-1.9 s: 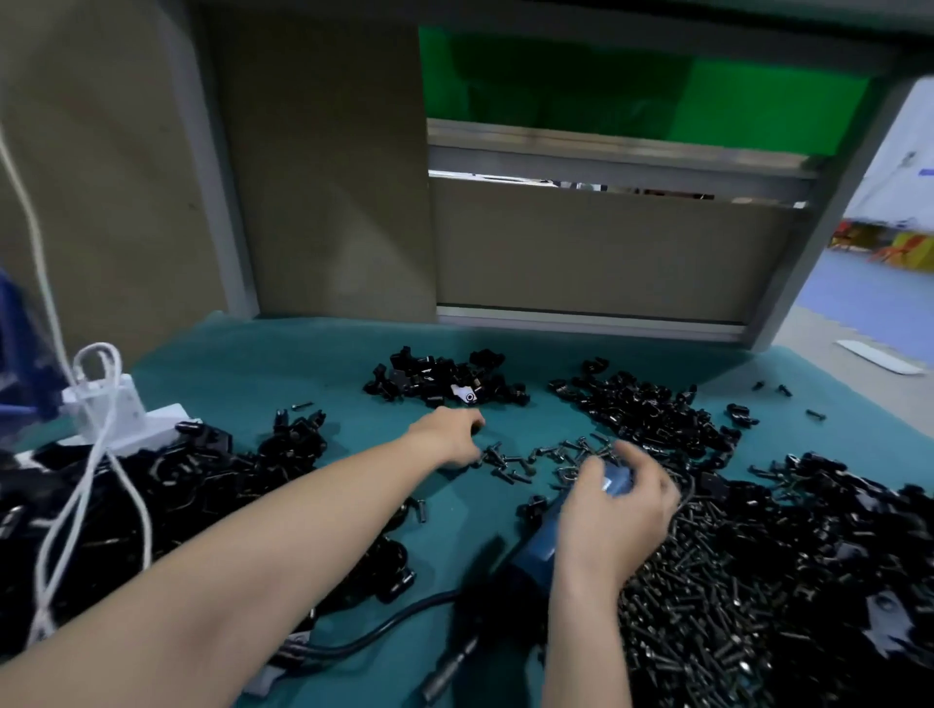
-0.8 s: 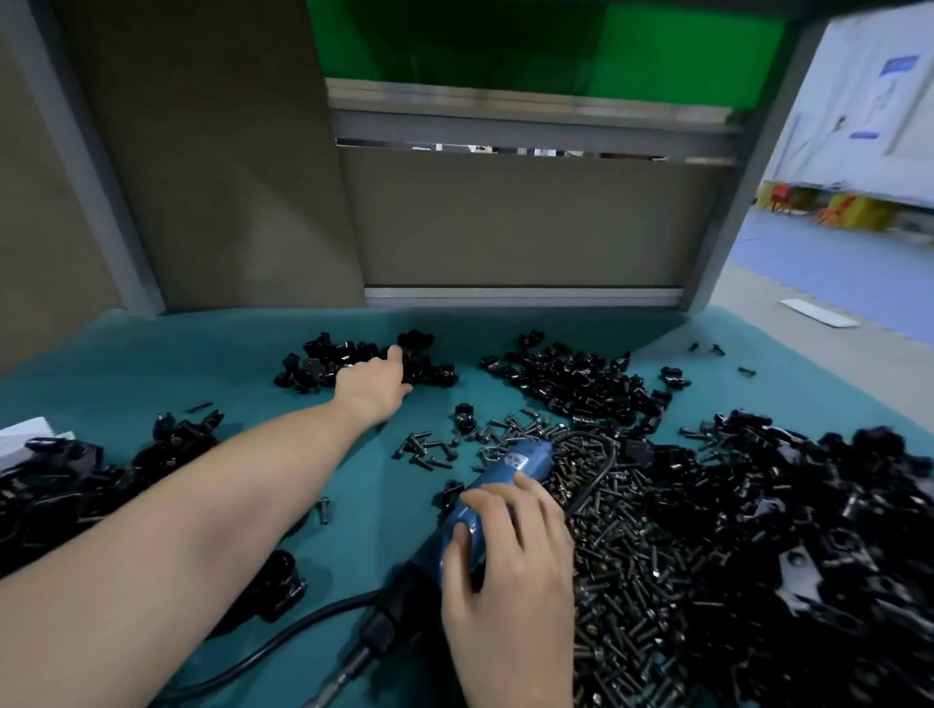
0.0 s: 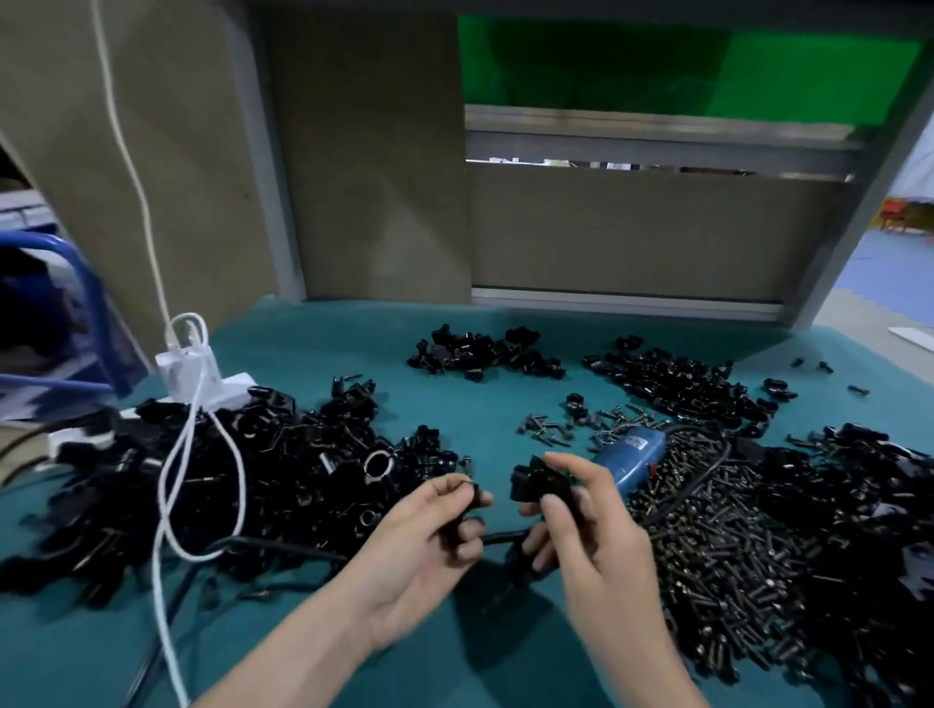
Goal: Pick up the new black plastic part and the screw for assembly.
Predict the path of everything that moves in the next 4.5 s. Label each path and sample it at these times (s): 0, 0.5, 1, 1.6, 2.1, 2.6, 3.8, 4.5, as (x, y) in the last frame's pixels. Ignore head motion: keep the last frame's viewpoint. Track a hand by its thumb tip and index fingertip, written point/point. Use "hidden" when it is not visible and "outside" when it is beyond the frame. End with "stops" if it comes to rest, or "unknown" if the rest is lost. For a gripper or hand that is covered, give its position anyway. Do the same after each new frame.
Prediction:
black plastic clamp bracket: (541, 483) (500, 519) (484, 536) (495, 546) (519, 521) (495, 524) (483, 562) (481, 558)
black curved clamp cap: (464, 511) (446, 515) (448, 532) (473, 541) (492, 499) (492, 489) (474, 537) (473, 539)
left hand: (479, 494)/(477, 484) (440, 487)/(473, 486) (447, 492)/(484, 488) (467, 516)/(489, 491) (508, 551)/(489, 477) (479, 534)/(471, 470) (469, 569)/(479, 532) (469, 572)/(471, 534)
right hand: (544, 498)/(540, 458) (495, 534)/(478, 501) (496, 545)/(463, 487) (462, 569)/(465, 499) (492, 527)/(497, 495) (513, 514)/(501, 495) (493, 576)/(486, 537) (639, 505)/(622, 486)

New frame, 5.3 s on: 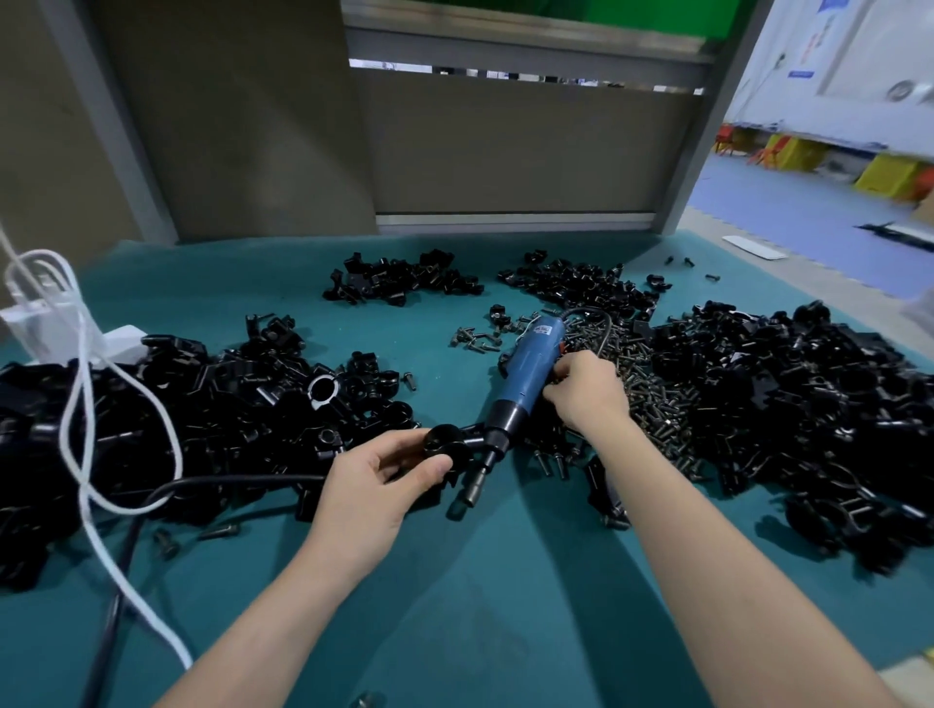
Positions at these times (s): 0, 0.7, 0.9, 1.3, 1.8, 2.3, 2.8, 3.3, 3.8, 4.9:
metal screw: hidden (446, 423) (497, 402) (672, 390) hidden hidden hidden hidden hidden hidden
metal screw: hidden hidden hidden hidden hidden hidden hidden (499, 408) (423, 437) (436, 445)
right hand: (555, 385)/(552, 380) (445, 425)/(443, 411) (492, 405)/(496, 397) (683, 387)/(667, 388) (642, 458)/(632, 440) (669, 441)/(658, 431) (634, 456)/(623, 451) (498, 423)/(490, 400) (434, 442)/(433, 433) (675, 470)/(658, 465)

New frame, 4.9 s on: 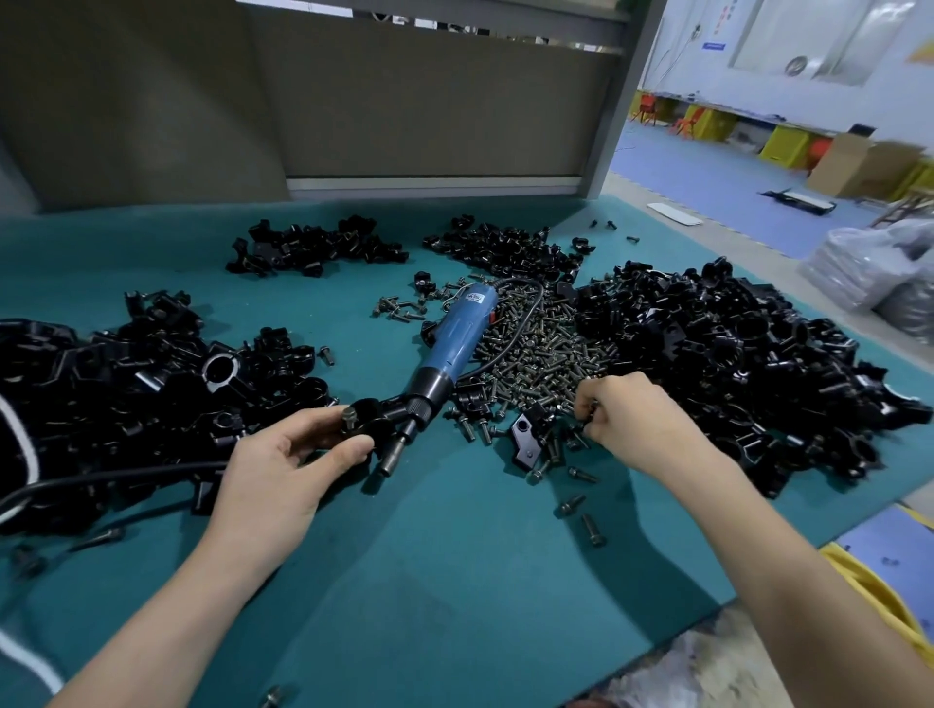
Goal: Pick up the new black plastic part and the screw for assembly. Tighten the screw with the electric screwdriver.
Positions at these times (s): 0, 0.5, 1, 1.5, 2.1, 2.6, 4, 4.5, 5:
blue electric screwdriver: (447, 356) (447, 356) (447, 356) (447, 356) (447, 356) (447, 356) (447, 356) (456, 312) (433, 258)
black plastic clamp bracket: (378, 425) (377, 424) (383, 423) (383, 426) (385, 425) (384, 423) (296, 433) (310, 432) (306, 438)
black curved clamp cap: (365, 412) (366, 411) (370, 411) (370, 415) (370, 415) (370, 412) (276, 426) (291, 426) (296, 429)
metal screw: (350, 418) (351, 417) (355, 416) (357, 418) (357, 419) (356, 416) (281, 407) (297, 410) (317, 412)
metal screw: (593, 410) (558, 385) (461, 360) (398, 394) (388, 398) hidden (290, 396) (307, 398) (315, 402)
left hand: (368, 444)/(361, 410) (367, 444)/(362, 411) (373, 443)/(365, 412) (374, 445)/(369, 415) (375, 446)/(372, 415) (377, 442)/(372, 410) (317, 401)/(323, 409) (331, 408)/(336, 413) (341, 414)/(326, 435)
right hand: (596, 423)/(580, 419) (562, 381)/(544, 375) (464, 371)/(447, 354) (413, 389)/(393, 382) (382, 382)/(372, 377) (356, 380)/(381, 402) (406, 299)/(439, 342) (440, 286)/(453, 305) (434, 195)/(423, 223)

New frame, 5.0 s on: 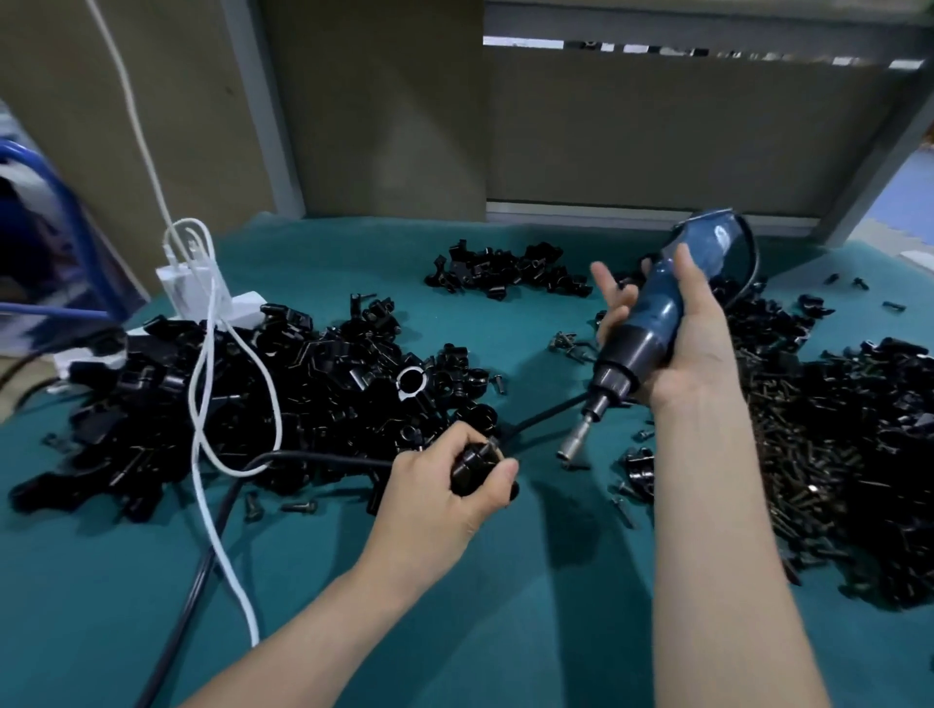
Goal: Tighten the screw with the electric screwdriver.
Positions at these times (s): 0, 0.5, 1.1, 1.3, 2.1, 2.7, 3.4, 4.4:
blue electric screwdriver: (652, 318) (638, 305) (637, 300) (648, 303) (645, 302) (649, 302) (690, 321) (717, 328)
black plastic clamp bracket: (479, 474) (486, 474) (490, 477) (489, 476) (493, 486) (501, 491) (477, 515) (474, 510)
black curved clamp cap: (471, 463) (480, 463) (482, 467) (483, 467) (485, 476) (485, 473) (497, 494) (500, 479)
metal screw: (493, 451) (503, 452) (507, 456) (508, 456) (510, 461) (511, 460) (526, 491) (515, 473)
metal screw: (493, 441) (501, 443) (497, 441) (503, 443) (502, 454) (501, 453) (508, 471) (522, 461)
left hand: (518, 463)/(495, 475) (521, 466)/(497, 474) (522, 468)/(501, 476) (526, 466)/(504, 476) (527, 473)/(521, 491) (533, 470)/(524, 493) (525, 461)/(540, 513) (506, 444)/(548, 483)
right hand: (661, 246)/(636, 271) (644, 239)/(631, 264) (672, 223)/(626, 234) (683, 222)/(644, 235) (671, 226)/(632, 241) (692, 232)/(645, 240) (763, 232)/(690, 244) (798, 251)/(750, 242)

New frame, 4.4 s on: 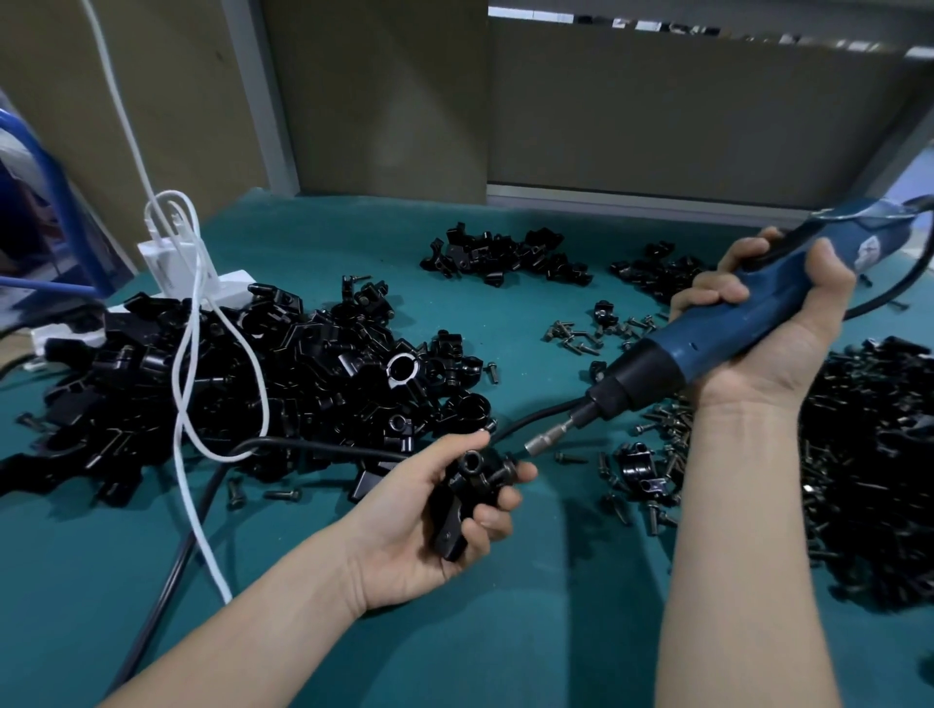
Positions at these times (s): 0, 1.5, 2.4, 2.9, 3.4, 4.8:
blue electric screwdriver: (722, 324) (541, 401) (541, 401) (541, 401) (609, 343) (659, 329)
black plastic clamp bracket: (461, 507) (444, 458) (445, 473) (454, 464) (435, 449) (464, 485)
black curved clamp cap: (489, 474) (452, 426) (453, 452) (463, 441) (439, 425) (475, 473)
metal screw: (505, 469) hidden hidden (472, 438) (445, 416) hidden
metal screw: (512, 457) hidden hidden (466, 421) (439, 405) (492, 462)
left hand: (497, 439)/(539, 479) (435, 376)/(490, 418) (465, 403)/(486, 442) (467, 414)/(488, 442) (439, 394)/(462, 427) (487, 436)/(495, 481)
right hand: (815, 244)/(762, 233) (476, 417)/(450, 410) (460, 433)/(467, 430) (539, 368)/(590, 372) (644, 274)/(621, 278) (701, 244)/(689, 248)

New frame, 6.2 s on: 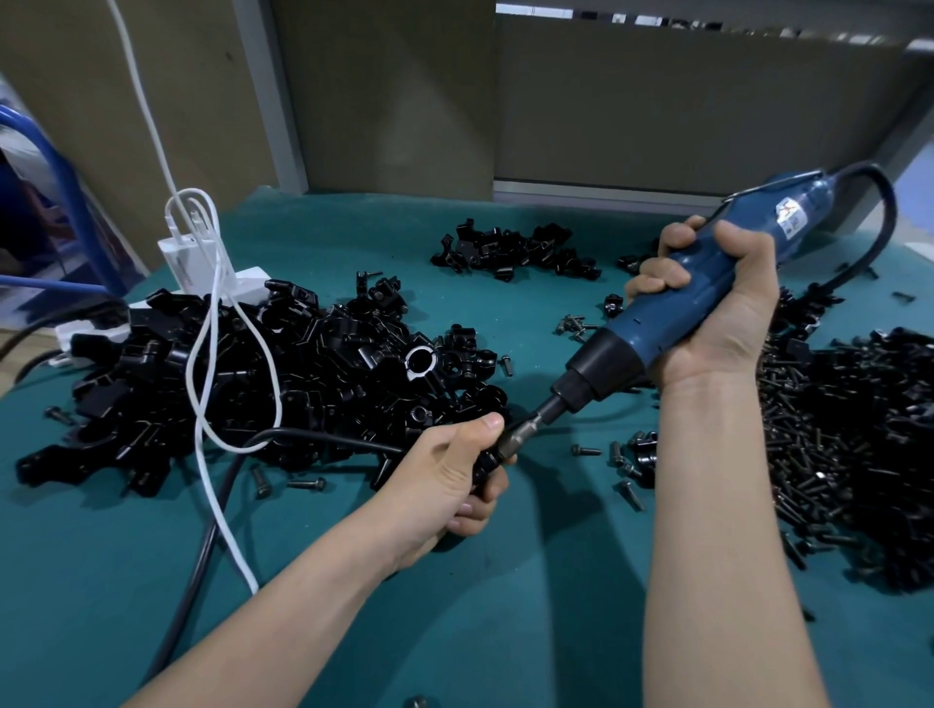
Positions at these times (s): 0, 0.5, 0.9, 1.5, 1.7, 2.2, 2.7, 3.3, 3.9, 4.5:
blue electric screwdriver: (671, 307) (672, 301) hidden (802, 327) (769, 321) (709, 321) (685, 327) (685, 332) (655, 331) (642, 329)
black plastic clamp bracket: (482, 470) (481, 471) (481, 461) (480, 445) (498, 461) (497, 467) (495, 463) (494, 468) (492, 477) (485, 470)
black curved clamp cap: (489, 460) (489, 459) (486, 448) (482, 431) (511, 450) (510, 461) (508, 457) (505, 464) (502, 474) (493, 466)
metal screw: (501, 451) (499, 450) (500, 443) (501, 433) (501, 429) (525, 441) (523, 445) (524, 456) (514, 471) (500, 460)
right hand: (705, 231)/(692, 229) (690, 227)/(683, 231) (756, 225)/(718, 202) (870, 251)/(853, 240) (821, 255)/(817, 252) (761, 245)/(743, 241) (746, 252)/(732, 252) (747, 253)/(733, 253) (709, 250)/(697, 253) (683, 249)/(686, 264)

